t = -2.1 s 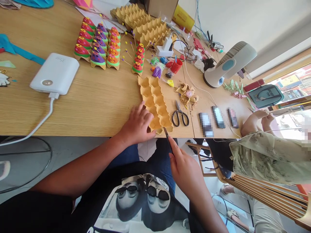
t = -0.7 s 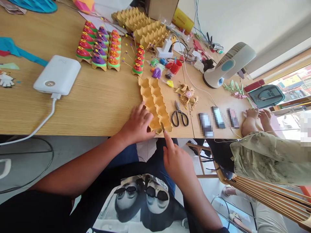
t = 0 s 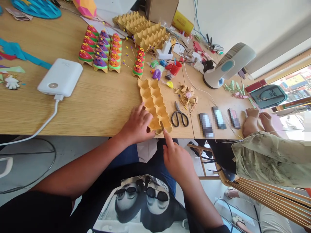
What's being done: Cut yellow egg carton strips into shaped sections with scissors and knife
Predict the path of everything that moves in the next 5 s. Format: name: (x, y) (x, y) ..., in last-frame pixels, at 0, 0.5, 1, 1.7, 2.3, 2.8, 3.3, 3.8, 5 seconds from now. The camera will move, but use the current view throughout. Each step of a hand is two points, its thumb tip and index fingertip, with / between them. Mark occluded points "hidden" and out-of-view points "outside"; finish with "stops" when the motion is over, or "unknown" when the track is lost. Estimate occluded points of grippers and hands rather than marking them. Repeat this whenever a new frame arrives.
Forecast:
black-handled knife: (163, 129) (163, 129) (164, 132) (163, 131) (164, 133) (164, 134) (164, 135) (164, 132) (163, 138)
right hand: (166, 147)/(165, 131) (166, 147)/(165, 131) (167, 151)/(165, 135) (166, 149)/(164, 132) (166, 152)/(164, 136) (167, 154)/(165, 137) (168, 156)/(165, 138) (167, 152)/(166, 135) (164, 154)/(162, 142)

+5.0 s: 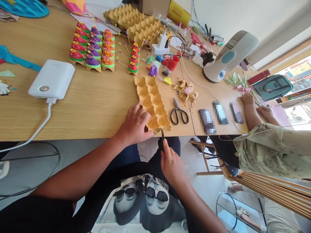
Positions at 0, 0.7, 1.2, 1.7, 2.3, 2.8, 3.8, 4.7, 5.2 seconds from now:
black-handled knife: (163, 137) (161, 139) (162, 143) (164, 136) (163, 132) (161, 128) (162, 131) (164, 136) (164, 136)
right hand: (164, 153)/(162, 141) (162, 153)/(161, 142) (165, 157)/(163, 145) (167, 153)/(165, 138) (165, 151)/(164, 135) (165, 147)/(163, 131) (167, 153)/(164, 132) (167, 152)/(167, 133) (166, 148)/(168, 142)

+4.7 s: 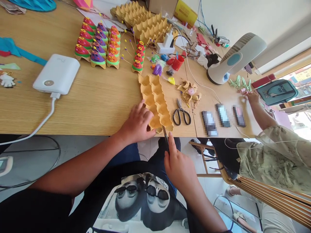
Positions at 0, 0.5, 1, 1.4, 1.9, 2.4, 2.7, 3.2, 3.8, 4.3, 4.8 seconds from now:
right hand: (168, 153)/(169, 133) (168, 149)/(169, 143) (168, 149)/(170, 149) (166, 142)/(168, 142) (166, 144)/(168, 145) (167, 149)/(168, 151) (166, 143)/(167, 142) (167, 146)/(168, 144) (167, 146)/(167, 146) (167, 148)/(167, 148) (168, 150)/(168, 151)

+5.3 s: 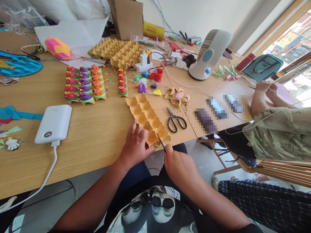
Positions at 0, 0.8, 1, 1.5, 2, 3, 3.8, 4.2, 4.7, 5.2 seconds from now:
black-handled knife: (161, 142) (165, 149) (165, 149) (163, 144) (161, 142) (165, 150) (165, 150) (162, 144) (165, 149) (165, 151)
right hand: (167, 154)/(168, 153) (171, 161)/(171, 163) (171, 160)/(172, 162) (169, 156)/(170, 155) (168, 156)/(169, 155) (171, 161)/(172, 162) (171, 161)/(171, 162) (169, 156)/(169, 153) (169, 161)/(170, 161) (170, 162)/(170, 159)

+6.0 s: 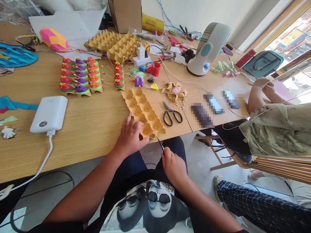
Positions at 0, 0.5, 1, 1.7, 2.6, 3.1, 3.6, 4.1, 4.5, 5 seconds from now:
black-handled knife: (161, 145) (161, 146) (160, 142) (161, 143) (161, 141) (161, 142) (159, 138) (156, 134) (160, 140) (160, 140)
right hand: (164, 155)/(165, 152) (165, 157)/(165, 154) (164, 153)/(166, 152) (165, 154)/(166, 152) (165, 154)/(166, 152) (165, 154)/(166, 153) (164, 149)/(165, 149) (161, 145)/(163, 145) (165, 152)/(166, 151) (165, 152)/(166, 151)

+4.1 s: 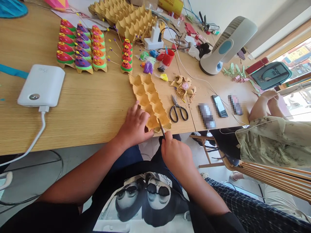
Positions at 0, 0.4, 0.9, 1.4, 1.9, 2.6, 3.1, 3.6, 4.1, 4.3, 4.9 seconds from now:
black-handled knife: (162, 128) (164, 135) (165, 135) (162, 131) (162, 128) (162, 129) (165, 137) (162, 130) (165, 138) stops
right hand: (166, 141)/(167, 141) (168, 148)/(169, 147) (168, 148)/(169, 147) (166, 143)/(168, 143) (165, 141)/(167, 141) (166, 141)/(168, 141) (169, 150)/(171, 151) (165, 142)/(167, 141) (167, 151)/(169, 149) (166, 150)/(168, 148) (163, 149)/(166, 145)

